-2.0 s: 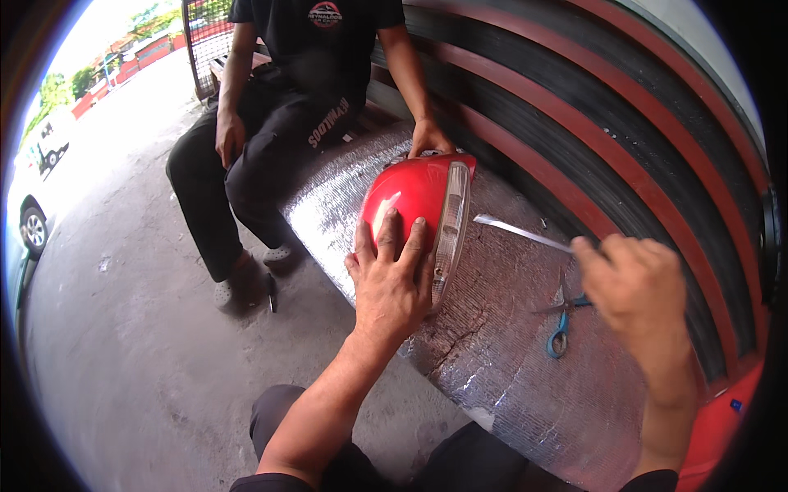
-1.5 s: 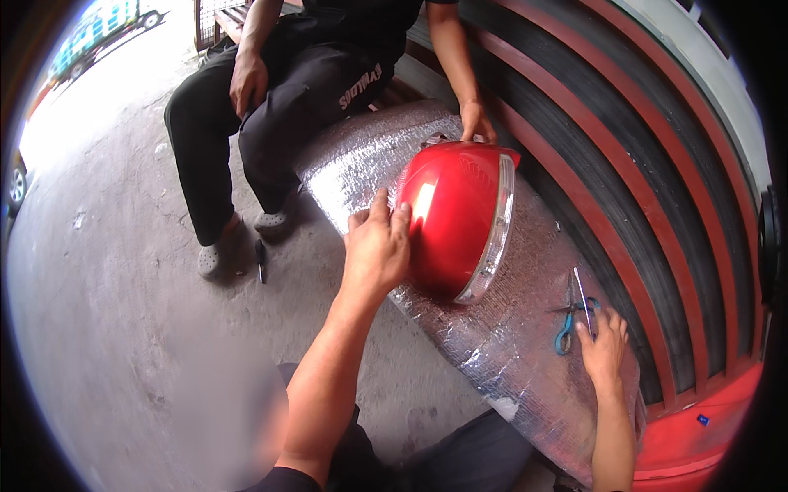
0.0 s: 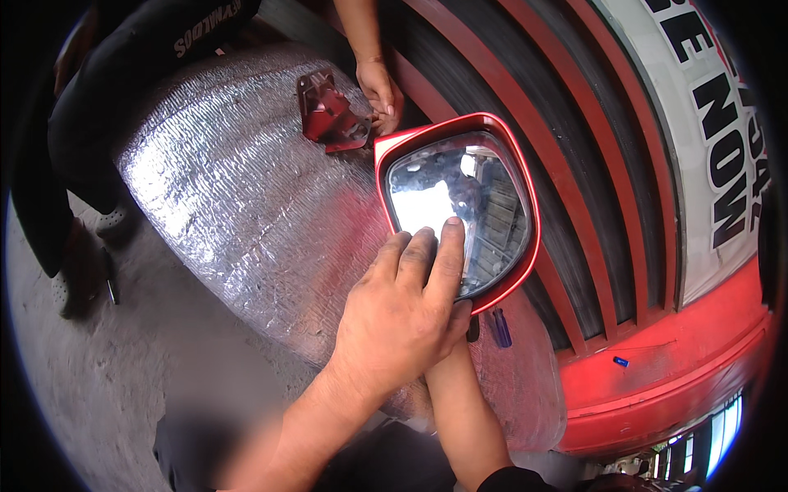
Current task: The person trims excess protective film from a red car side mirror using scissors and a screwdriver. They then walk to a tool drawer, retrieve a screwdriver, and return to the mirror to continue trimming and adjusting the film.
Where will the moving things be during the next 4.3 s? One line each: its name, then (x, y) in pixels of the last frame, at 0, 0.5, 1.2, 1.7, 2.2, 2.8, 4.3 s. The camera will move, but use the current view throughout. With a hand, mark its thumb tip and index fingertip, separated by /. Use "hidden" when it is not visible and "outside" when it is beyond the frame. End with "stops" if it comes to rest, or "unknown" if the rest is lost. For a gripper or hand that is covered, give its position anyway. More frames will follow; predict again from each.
red car side mirror: (456, 212) (457, 215) (433, 219) (438, 218) (451, 221) (452, 215) hidden
left hand: (457, 302)/(456, 222) (450, 304)/(452, 239) (419, 293)/(406, 255) (413, 298)/(398, 268) (418, 305)/(404, 262) (450, 372)/(457, 311) unknown
right hand: (475, 247)/(432, 212) (521, 248)/(481, 221) (506, 230)/(486, 225) (519, 255)/(488, 248) (505, 260)/(479, 236) (515, 252)/(484, 228) (427, 279)/(404, 208)

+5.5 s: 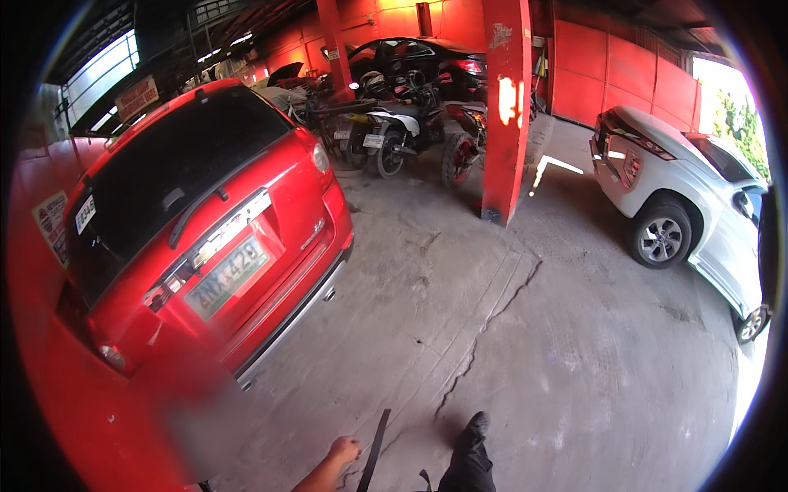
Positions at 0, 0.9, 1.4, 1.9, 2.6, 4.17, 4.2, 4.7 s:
left hand: (359, 445)/(358, 448) (389, 243)/(385, 250) (374, 244)/(375, 248) (318, 199)/(316, 203) (293, 172)/(293, 174) (291, 110)/(292, 111) (291, 108)/(292, 109) (310, 93)/(312, 93)
right hand: outside (499, 285)/(503, 295) (430, 178)/(435, 180) (360, 162)/(363, 166) (298, 125)/(299, 129) (303, 114)/(305, 115) (305, 114)/(307, 115) (331, 121)/(332, 122)

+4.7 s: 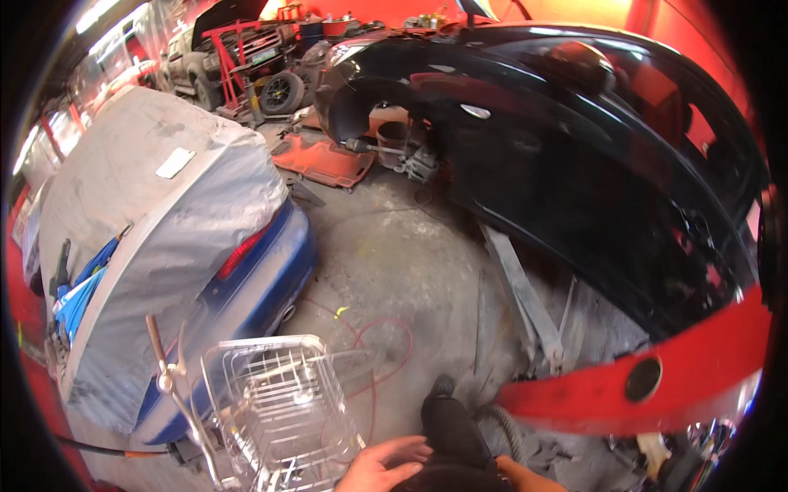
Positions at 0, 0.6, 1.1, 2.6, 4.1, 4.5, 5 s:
left hand: (419, 471)/(424, 444) (401, 222)/(398, 214) (316, 122)/(313, 125) (262, 79)/(263, 82) (322, 69)/(320, 73) (327, 75)/(323, 77) (327, 78)/(325, 80)
right hand: (484, 459)/(487, 466) (455, 231)/(460, 234) (411, 222)/(417, 229) (299, 130)/(300, 134) (339, 63)/(340, 65) (337, 76)/(338, 78) (341, 88)/(343, 89)

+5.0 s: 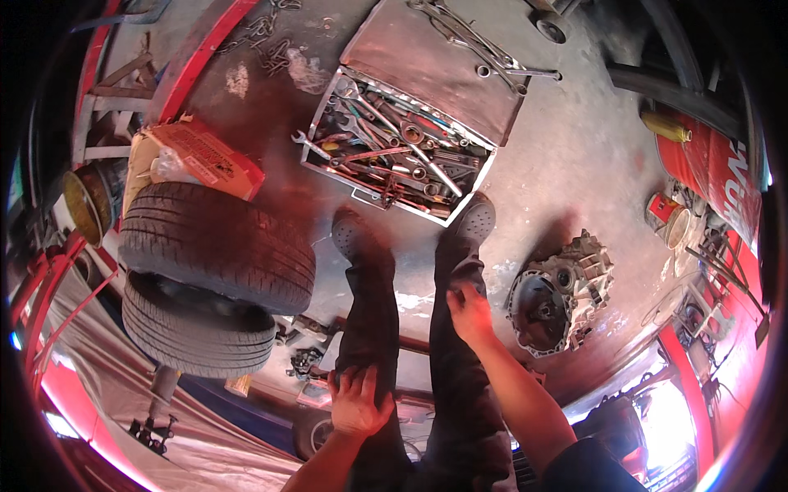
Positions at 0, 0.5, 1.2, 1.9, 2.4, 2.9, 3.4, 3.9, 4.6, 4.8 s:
flat screwdriver with teal handle: hidden hidden hidden hidden hidden hidden hidden (312, 457) outside outside
long chrome ratchet wrench: (401, 138) (401, 138) (401, 138) (421, 173) (407, 173) (407, 173) (407, 173) hidden hidden hidden
left hand: (389, 396)/(374, 367) (366, 400)/(355, 372) (365, 400)/(354, 375) (366, 398)/(355, 374) (370, 395)/(355, 370) (380, 395)/(365, 375) (400, 386)/(380, 364) (340, 468)/(348, 460) outside outside
right hand: (450, 293)/(455, 286) (403, 142)/(439, 118) (433, 130)/(461, 133) (406, 146)/(416, 132) (413, 157)/(421, 124) (414, 155)/(423, 133) (462, 157)/(452, 135) (271, 451)/(279, 441) outside outside

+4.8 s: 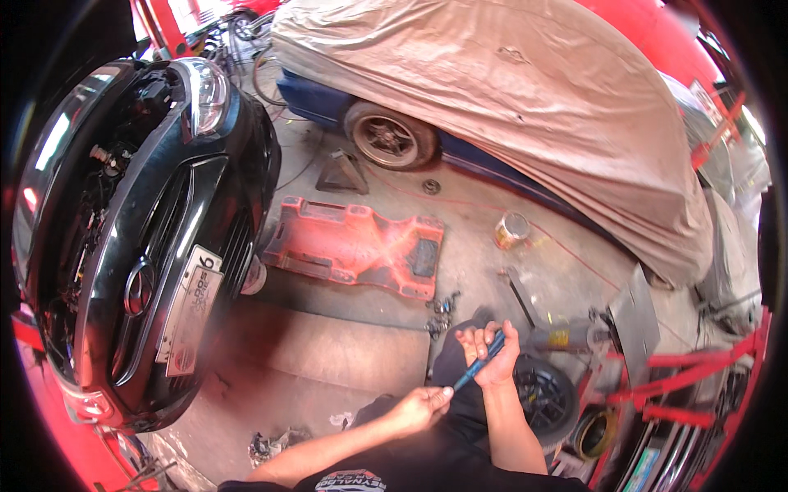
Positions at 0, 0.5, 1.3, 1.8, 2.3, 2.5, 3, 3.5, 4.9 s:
flat screwdriver with teal handle: (475, 368) (396, 184) (330, 54) (246, 72) (207, 63) (200, 69) (218, 29) (252, 26) (235, 12)
left hand: (450, 388)/(443, 411) (466, 204)/(455, 204) (333, 62)/(320, 72) (252, 68)/(247, 75) (210, 61)/(208, 63) (201, 68)/(199, 70) (214, 32)/(214, 32) (252, 27)/(252, 30) (236, 11)/(235, 13)
right hand: (504, 322)/(491, 330) (479, 202)/(461, 188) (327, 44)/(325, 53) (252, 44)/(253, 50) (223, 73)/(231, 76) (217, 70)/(224, 72) (231, 36)/(236, 39) (243, 24)/(244, 27) (240, 8)/(240, 10)

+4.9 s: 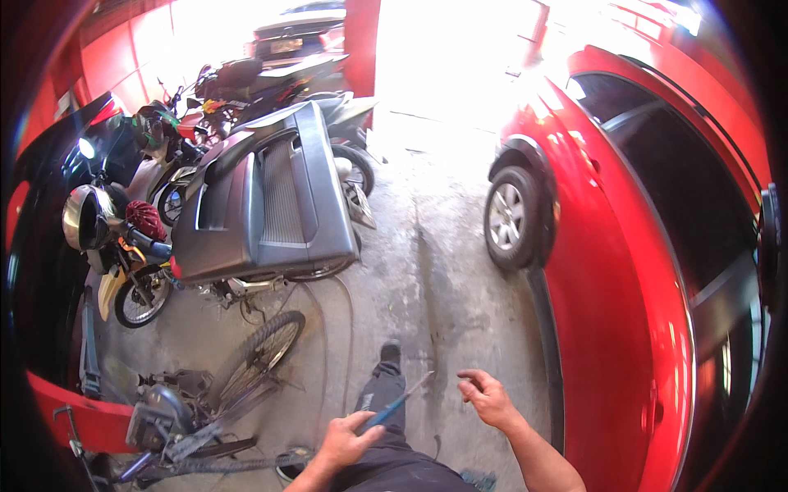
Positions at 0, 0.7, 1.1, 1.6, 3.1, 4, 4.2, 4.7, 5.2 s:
flat screwdriver with teal handle: (394, 407) (470, 136) (461, 91) (481, 73) (541, 81) (556, 92) stops
left hand: (381, 429)/(376, 417) (469, 141)/(464, 140) (458, 102)/(455, 103) (474, 76)/(473, 74) (539, 80)/(536, 81) (559, 93)/(557, 93) (558, 97)/(556, 96) stops
right hand: (460, 385)/(460, 378) (523, 124)/(522, 127) (468, 78)/(465, 79) (497, 75)/(491, 72) (572, 104)/(576, 110) (566, 96)/(566, 103) stops

